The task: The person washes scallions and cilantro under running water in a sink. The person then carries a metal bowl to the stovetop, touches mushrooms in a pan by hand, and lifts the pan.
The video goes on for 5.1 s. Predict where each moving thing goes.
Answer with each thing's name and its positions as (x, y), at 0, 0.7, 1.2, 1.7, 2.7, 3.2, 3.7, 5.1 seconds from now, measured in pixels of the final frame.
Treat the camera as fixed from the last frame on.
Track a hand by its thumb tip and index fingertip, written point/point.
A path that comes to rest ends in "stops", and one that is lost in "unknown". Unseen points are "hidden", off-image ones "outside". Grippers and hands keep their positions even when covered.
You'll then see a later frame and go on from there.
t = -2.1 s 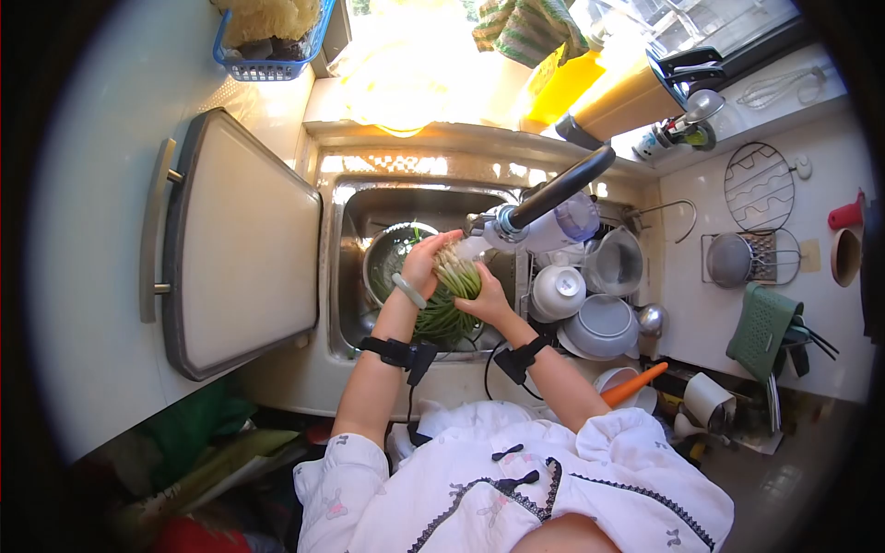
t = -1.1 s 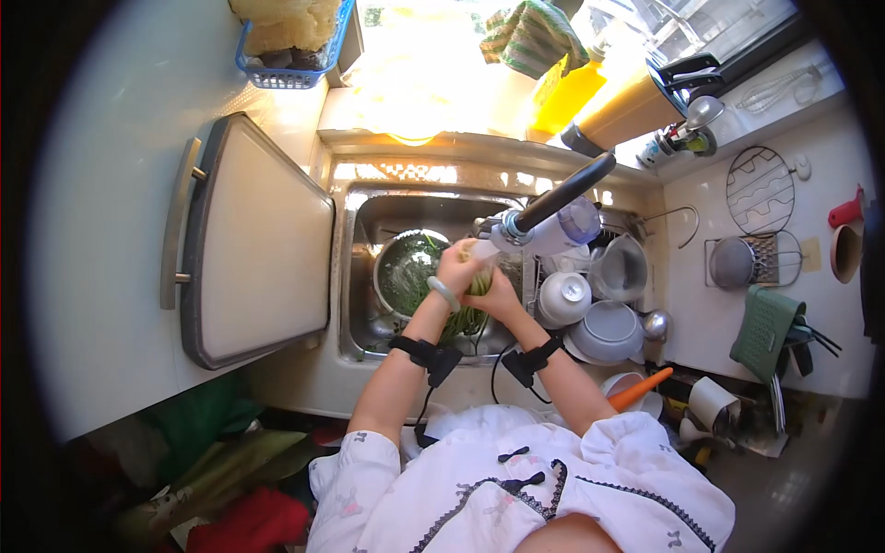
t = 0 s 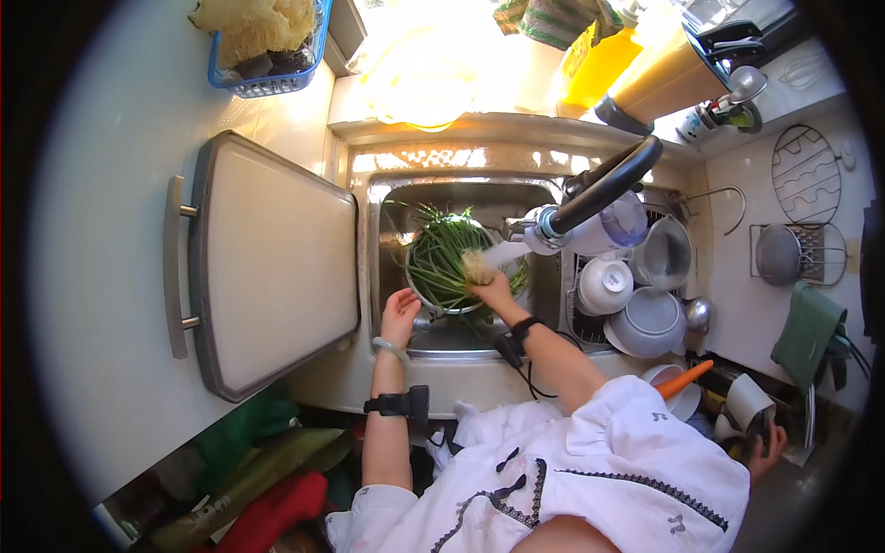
large bunch of scallions: (447, 257) (465, 255) (462, 263) (481, 287) (464, 266) (491, 280) (486, 260) (503, 240)
left hand: (416, 300)/(409, 290) (449, 285)/(449, 242) (440, 292)/(445, 261) (476, 285)/(479, 257) (499, 306)/(481, 247) (524, 277)/(516, 254) (478, 225)/(477, 221) (484, 238)/(490, 227)
right hand: (468, 287)/(474, 276) (504, 253)/(511, 249) (493, 261)/(490, 258) (515, 271)/(511, 262) (486, 279)/(492, 266) (499, 290)/(512, 247) (525, 289)/(542, 241) (514, 280)/(529, 250)

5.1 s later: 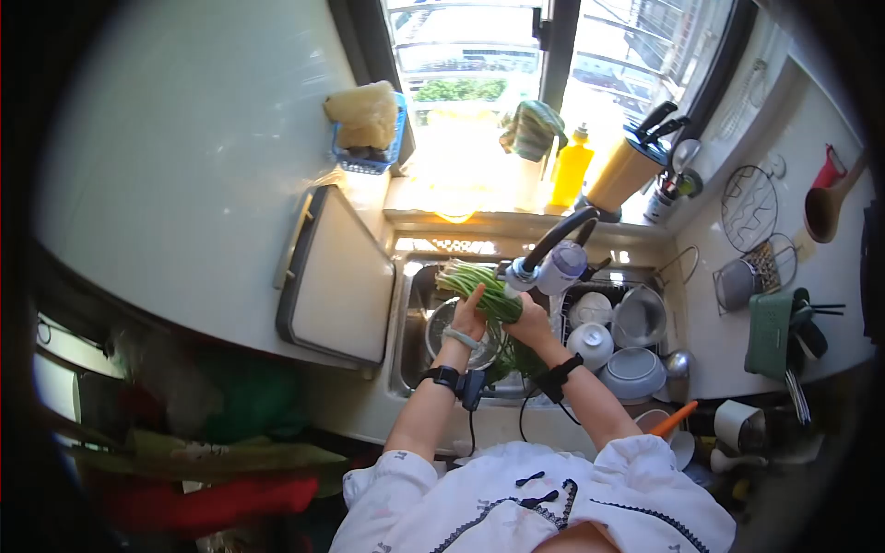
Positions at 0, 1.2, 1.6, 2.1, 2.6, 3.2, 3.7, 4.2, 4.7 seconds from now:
large bunch of scallions: (498, 304) (475, 196) stops
left hand: (479, 288)/(484, 284) (430, 150)/(438, 154) (413, 147)/(434, 152) (423, 259)/(431, 256) (415, 374)/(415, 366) (461, 328)/(451, 318) (482, 344)/(489, 345) (449, 346)/(455, 352) (493, 322)/(507, 325)
right hand: (501, 322)/(512, 301) (519, 342)/(534, 314) (513, 340)/(522, 318) (501, 297)/(496, 288) (496, 366)/(499, 363) (538, 357)/(530, 359) (490, 329)/(490, 325) (515, 335)/(515, 335) (520, 366)/(515, 353)

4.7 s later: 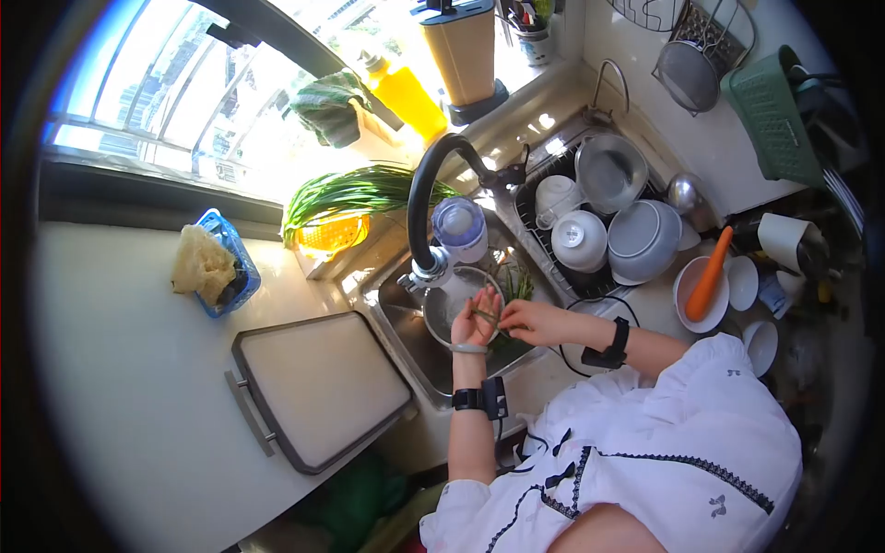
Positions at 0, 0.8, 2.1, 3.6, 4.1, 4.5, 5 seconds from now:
few loose scallion stalks: (489, 317) (467, 339) (463, 301) (321, 198) hidden hidden hidden
left hand: (465, 296)/(481, 288) (469, 347)/(475, 338) (442, 287)/(449, 281) (285, 186)/(288, 189) (282, 177)/(286, 179) (318, 238)/(324, 226) (453, 340)/(452, 353)
right hand: (513, 332)/(501, 322) (454, 292)/(449, 294) (468, 295)/(462, 291) (507, 286)/(506, 291) (517, 284)/(513, 282) (513, 289)/(517, 286) (509, 286)/(523, 267)

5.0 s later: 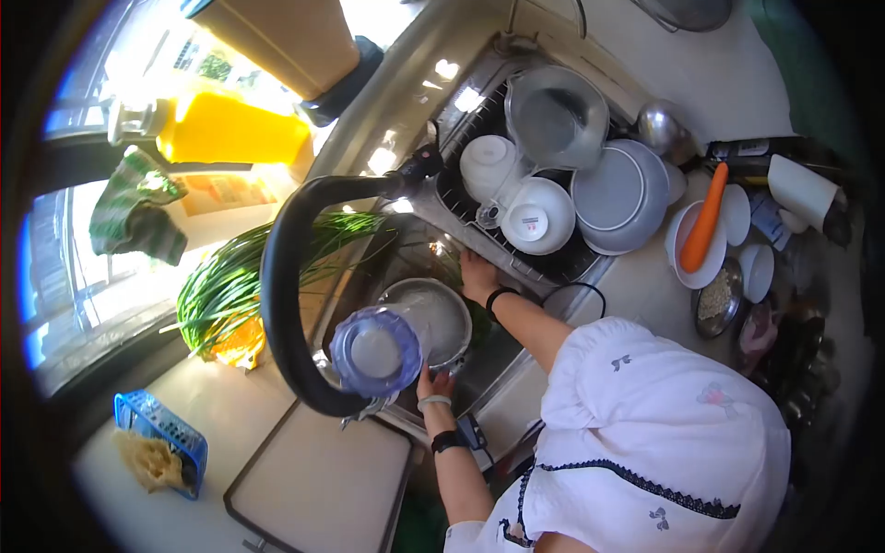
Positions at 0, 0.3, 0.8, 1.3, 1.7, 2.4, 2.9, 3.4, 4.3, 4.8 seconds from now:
metal bowl: (425, 324) (420, 326) (418, 329) (410, 349) (396, 377) (397, 383) (402, 385) (392, 372) (402, 338) (416, 323)
bunch of cilantro: (466, 284) (458, 267) (451, 259) (424, 324) (425, 375) stops
left hand: (424, 363)/(429, 371) (439, 354)/(444, 350) (437, 363)/(435, 363) (436, 384)/(435, 382) (424, 407)/(424, 399) (422, 411)/(422, 401) (431, 411)/(432, 402) (424, 401)/(424, 391) (427, 369)/(424, 372) (431, 361)/(427, 361)
right hand: (463, 282)/(470, 254) (463, 276)/(465, 262) (439, 269)/(437, 251) (423, 365)/(419, 345) (451, 293)/(438, 268) (421, 301)/(422, 304) (446, 300)/(444, 294) (444, 297)/(443, 296) (456, 331)/(454, 337) (443, 293)/(445, 305)

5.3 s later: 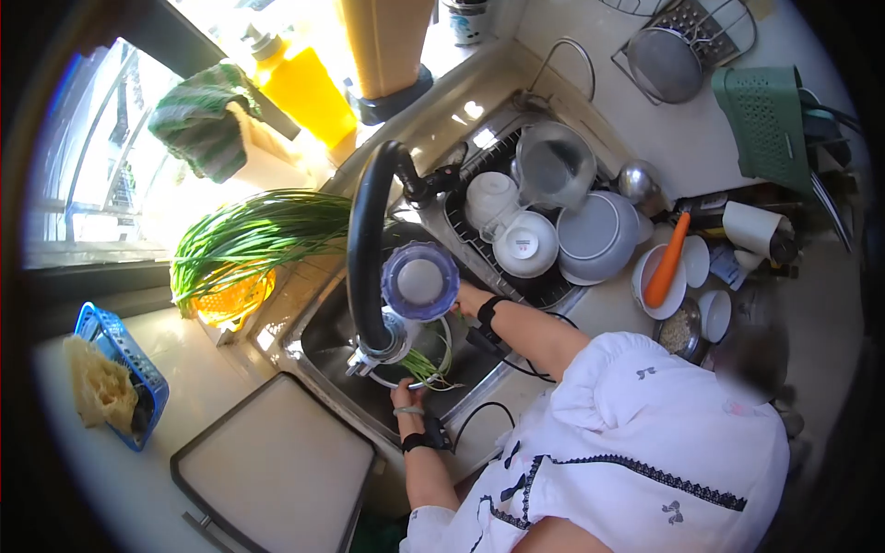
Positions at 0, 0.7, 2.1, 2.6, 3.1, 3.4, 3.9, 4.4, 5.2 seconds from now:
single scallion: hidden hidden (386, 357) (421, 316) (396, 367) (424, 337) (393, 338) (388, 352) (380, 329)
left hand: (410, 378)/(404, 376) (418, 358)/(419, 357) (361, 377)/(349, 367) (340, 399)/(331, 391) (339, 393)/(330, 386) (336, 400)/(328, 396) (415, 366)/(413, 350) (381, 359)/(384, 358) (294, 325)/(304, 323)
right hand: (434, 286)/(437, 287) (413, 329)/(411, 320) (406, 345)/(412, 342) (413, 330)/(417, 331) (415, 392)/(414, 386) (426, 366)/(423, 357) (402, 374)/(394, 362) (407, 360)/(408, 361) (447, 340)/(448, 337)

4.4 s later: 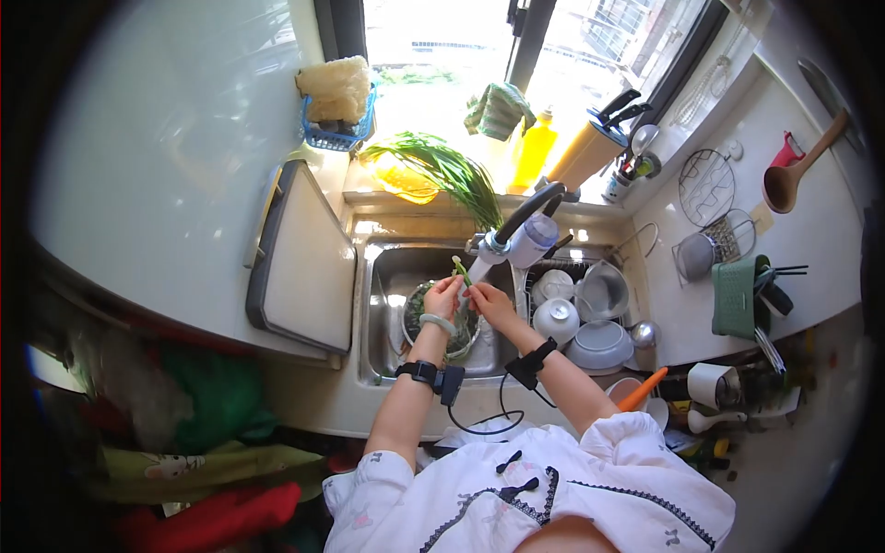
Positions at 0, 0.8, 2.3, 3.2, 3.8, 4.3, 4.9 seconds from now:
single scallion: (465, 276) (474, 262) (465, 130) hidden hidden hidden hidden
left hand: (458, 276)/(458, 279) (443, 215)/(450, 219) (447, 105)/(455, 106) (393, 128)/(363, 112) (457, 184)/(446, 183) (457, 179)/(451, 181) (461, 183)/(460, 179)
right hand: (472, 288)/(465, 294) (494, 305)/(491, 309) (483, 304)/(479, 309) (464, 301)/(462, 307) (468, 304)/(465, 307) (471, 305)/(466, 307) (469, 313)/(464, 315)

